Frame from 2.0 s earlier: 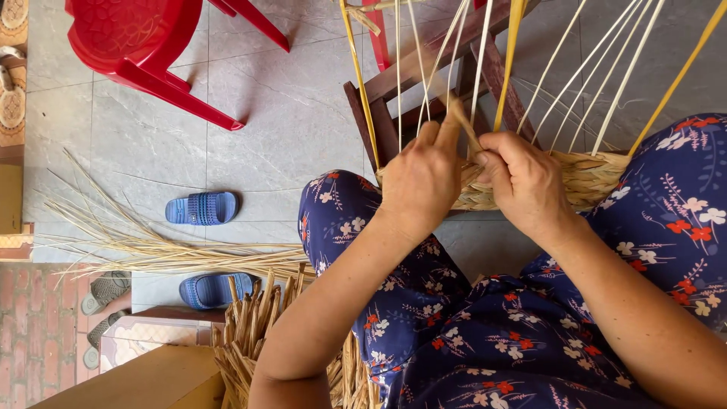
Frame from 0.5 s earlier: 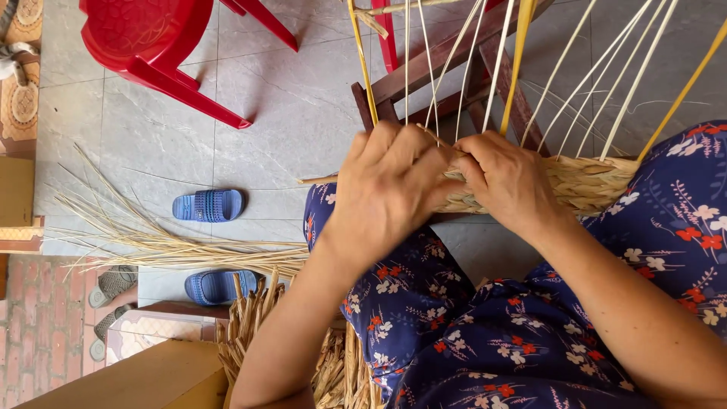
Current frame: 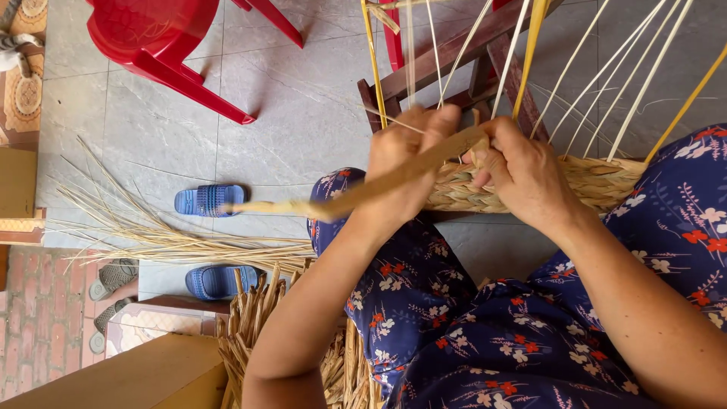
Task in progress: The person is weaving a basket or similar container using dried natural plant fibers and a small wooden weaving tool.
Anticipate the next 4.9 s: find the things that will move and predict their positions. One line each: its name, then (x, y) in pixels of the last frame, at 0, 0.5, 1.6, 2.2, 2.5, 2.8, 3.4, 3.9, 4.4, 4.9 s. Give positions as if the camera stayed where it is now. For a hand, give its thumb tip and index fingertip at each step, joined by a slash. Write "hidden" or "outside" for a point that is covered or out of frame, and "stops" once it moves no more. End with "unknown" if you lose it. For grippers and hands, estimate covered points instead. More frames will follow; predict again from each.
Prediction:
partly woven basket with upright ribs: (551, 182) (549, 181) (542, 184) (537, 183) (538, 182) (529, 183) (505, 185) (521, 173) (554, 172) (556, 173)
long knotted dried fiber strand: (329, 208) (255, 137) (287, 129) (289, 149) (304, 143) (302, 143) (322, 147) (327, 145) (341, 138) (316, 162)
left hand: (449, 114)/(449, 139) (449, 172)/(451, 133) (424, 176)/(416, 163) (442, 151)/(433, 141) (405, 108)/(429, 124) (417, 161)/(412, 154) (383, 136)/(379, 143) (391, 143)/(383, 144) (440, 190)/(432, 172) (418, 175)/(421, 170)
right hand: (481, 147)/(482, 141) (469, 164)/(454, 160) (441, 173)/(443, 154) (461, 153)/(464, 148) (457, 143)/(455, 137) (446, 163)/(446, 153) (687, 75)/(715, 33) (706, 42)/(698, 10) (472, 162)/(473, 134) (454, 157)/(453, 147)

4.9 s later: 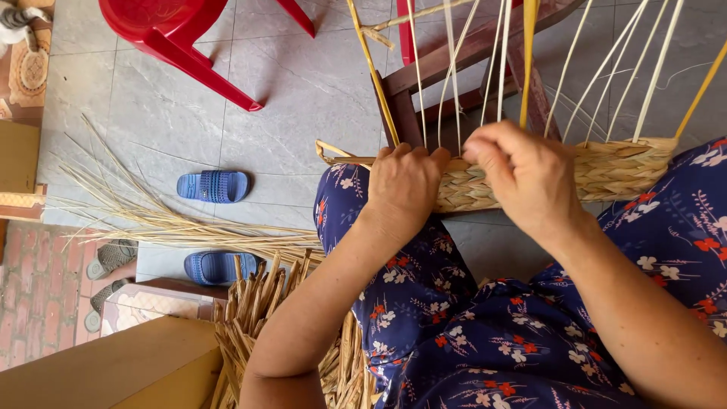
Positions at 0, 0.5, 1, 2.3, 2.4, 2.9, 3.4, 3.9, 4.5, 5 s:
partly woven basket with upright ribs: (568, 173) (552, 173) (546, 176) (544, 173) (531, 177) (541, 173) (528, 181) (537, 179) (529, 176) (528, 176)
long knotted dried fiber strand: (324, 150) (312, 97) (394, 106) (452, 71) (397, 136) (295, 176) (294, 173) (300, 171) (308, 229) (302, 240)
left hand: (426, 169)/(430, 164) (374, 152)/(355, 146) (445, 125)/(426, 92) (408, 136)/(438, 168) (409, 165)/(431, 141) (389, 180)/(386, 174) (410, 171)/(389, 169) (437, 151)/(424, 134) (380, 176)/(378, 158) (402, 181)/(400, 174)
right hand: (465, 152)/(465, 141) (446, 157)/(455, 152) (463, 146)/(464, 137) (453, 141)/(447, 136) (436, 155)/(433, 145) (444, 146)/(450, 140) (425, 176)/(423, 158) (439, 146)/(438, 139) (425, 155)/(424, 150) (430, 144)/(429, 142)

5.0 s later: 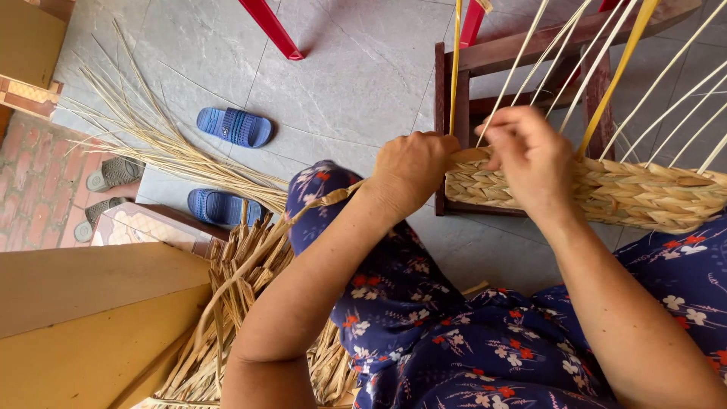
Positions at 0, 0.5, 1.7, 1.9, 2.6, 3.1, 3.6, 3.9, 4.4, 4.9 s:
long knotted dried fiber strand: (329, 198) (353, 91) (356, 132) (367, 135) (331, 126) (363, 114) (353, 141) (469, 188) (531, 127) (390, 157)
left hand: (448, 164)/(447, 155) (465, 153)/(441, 159) (380, 141)/(393, 129) (442, 174)/(429, 152) (430, 152)/(437, 150) (442, 149)/(453, 134) (426, 139)/(445, 136) (459, 158)/(460, 132) (465, 147)/(467, 132) (438, 145)/(443, 131)
right hand: (492, 131)/(490, 129) (461, 138)/(463, 128) (459, 127)/(457, 115) (446, 116)/(441, 109) (402, 144)/(410, 138) (467, 141)/(476, 104) (479, 141)/(487, 139) (480, 147)/(486, 141) (485, 151)/(484, 143) (474, 158)/(482, 153)

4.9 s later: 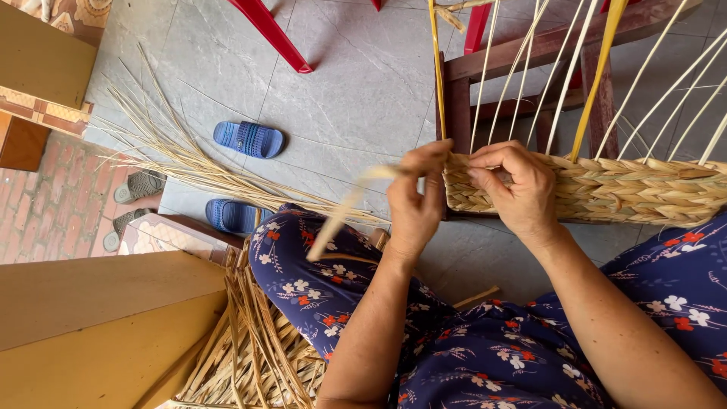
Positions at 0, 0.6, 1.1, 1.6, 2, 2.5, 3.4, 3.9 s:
partly woven basket with upright ribs: (579, 187) (589, 186) (583, 184) (584, 181) (584, 185) (587, 186) (545, 180) (571, 186)
long knotted dried fiber strand: (375, 174) (466, 113) (474, 218) (374, 212) (374, 212) (374, 212) (426, 267) (461, 261)
thick straight dried fiber strand: hidden hidden hidden hidden hidden (320, 87) (535, 130) hidden
left hand: (432, 156)/(436, 144) (457, 151)/(460, 126) (465, 159)/(472, 152) (314, 155)/(331, 144) (325, 158)/(331, 155) (337, 120)/(341, 112) (448, 159)/(436, 153) (448, 156)/(451, 147)
right hand: (469, 168)/(477, 163) (480, 154)/(479, 135) (476, 169)/(486, 146) (487, 153)/(498, 152) (486, 165)/(493, 162) (488, 165)/(495, 164) (595, 128)/(588, 130) (627, 184)/(630, 165)

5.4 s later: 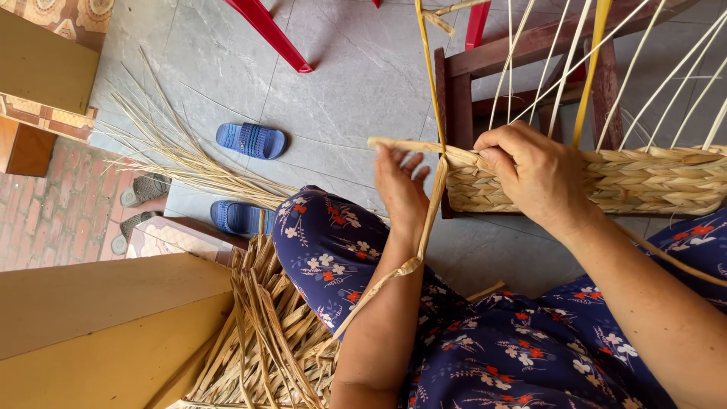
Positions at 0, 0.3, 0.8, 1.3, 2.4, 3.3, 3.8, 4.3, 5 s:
partly woven basket with upright ribs: (591, 180) (594, 179) (588, 175) (586, 176) (590, 175) (633, 184) (562, 180) (634, 173) (641, 175)
long knotted dried fiber strand: (409, 266) (409, 266) (409, 266) (456, 269) (480, 141) (582, 113) (557, 156) (661, 143) (596, 0)
thick straight dried fiber strand: (454, 153) (440, 147) (416, 137) (452, 188) (534, 200) (485, 226) (499, 218) (499, 159) (500, 102)
left hand: (384, 145)/(405, 142) (402, 148)/(412, 152) (417, 145)/(426, 150) (445, 168)/(446, 159) (457, 150)/(457, 141) (467, 146)/(469, 135) (481, 140)/(479, 136) (482, 158)/(493, 149) (480, 134)/(474, 131)
right hand: (481, 149)/(485, 147) (484, 146)/(490, 145) (474, 161)/(483, 148) (475, 158)/(485, 151) (484, 163)/(482, 158) (510, 142)/(505, 120) (547, 184)/(568, 166) (505, 168)/(514, 162) (469, 123)/(494, 63)

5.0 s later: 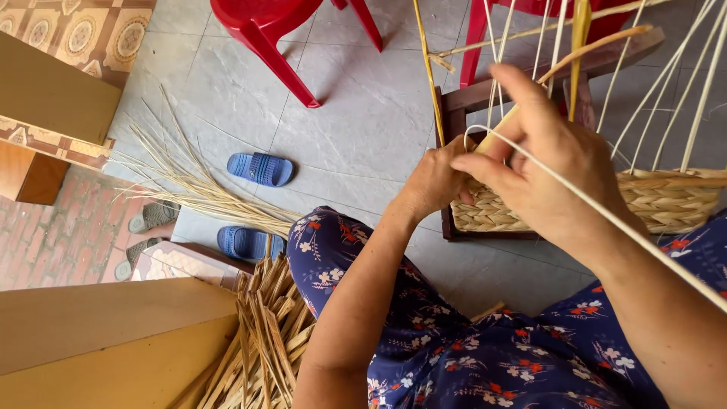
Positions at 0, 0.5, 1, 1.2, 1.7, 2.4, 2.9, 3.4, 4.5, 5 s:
partly woven basket with upright ribs: (619, 200) (562, 202) (602, 202) (608, 201) (565, 200) (601, 209) (618, 222) (593, 219) (603, 210) (626, 216)
long knotted dried fiber strand: (568, 59) (547, 75) (514, 63) (518, 72) (515, 179) (513, 179) (515, 184) (541, 202) (640, 157) (672, 177)
thick straight dried fiber strand: (494, 136) (511, 129) (505, 154) (536, 149) (511, 199) (511, 201) (511, 206) (507, 213) (530, 220) (524, 231)
left hand: (477, 164)/(473, 162) (476, 169)/(471, 165) (482, 170)/(478, 162) (485, 170)/(481, 164) (490, 167)/(494, 164) (489, 158)/(491, 153) (494, 161)/(493, 156) (500, 170)/(493, 161) (499, 170)/(493, 163) (509, 171)/(503, 170)
right hand: (468, 153)/(488, 104) (624, 75)/(599, 88) (504, 157)/(503, 151) (527, 173)/(511, 171) (526, 191)/(547, 183) (525, 184)/(542, 186) (528, 193)/(543, 194) (521, 236)/(528, 226) (520, 169)/(517, 149) (566, 180)/(539, 171)

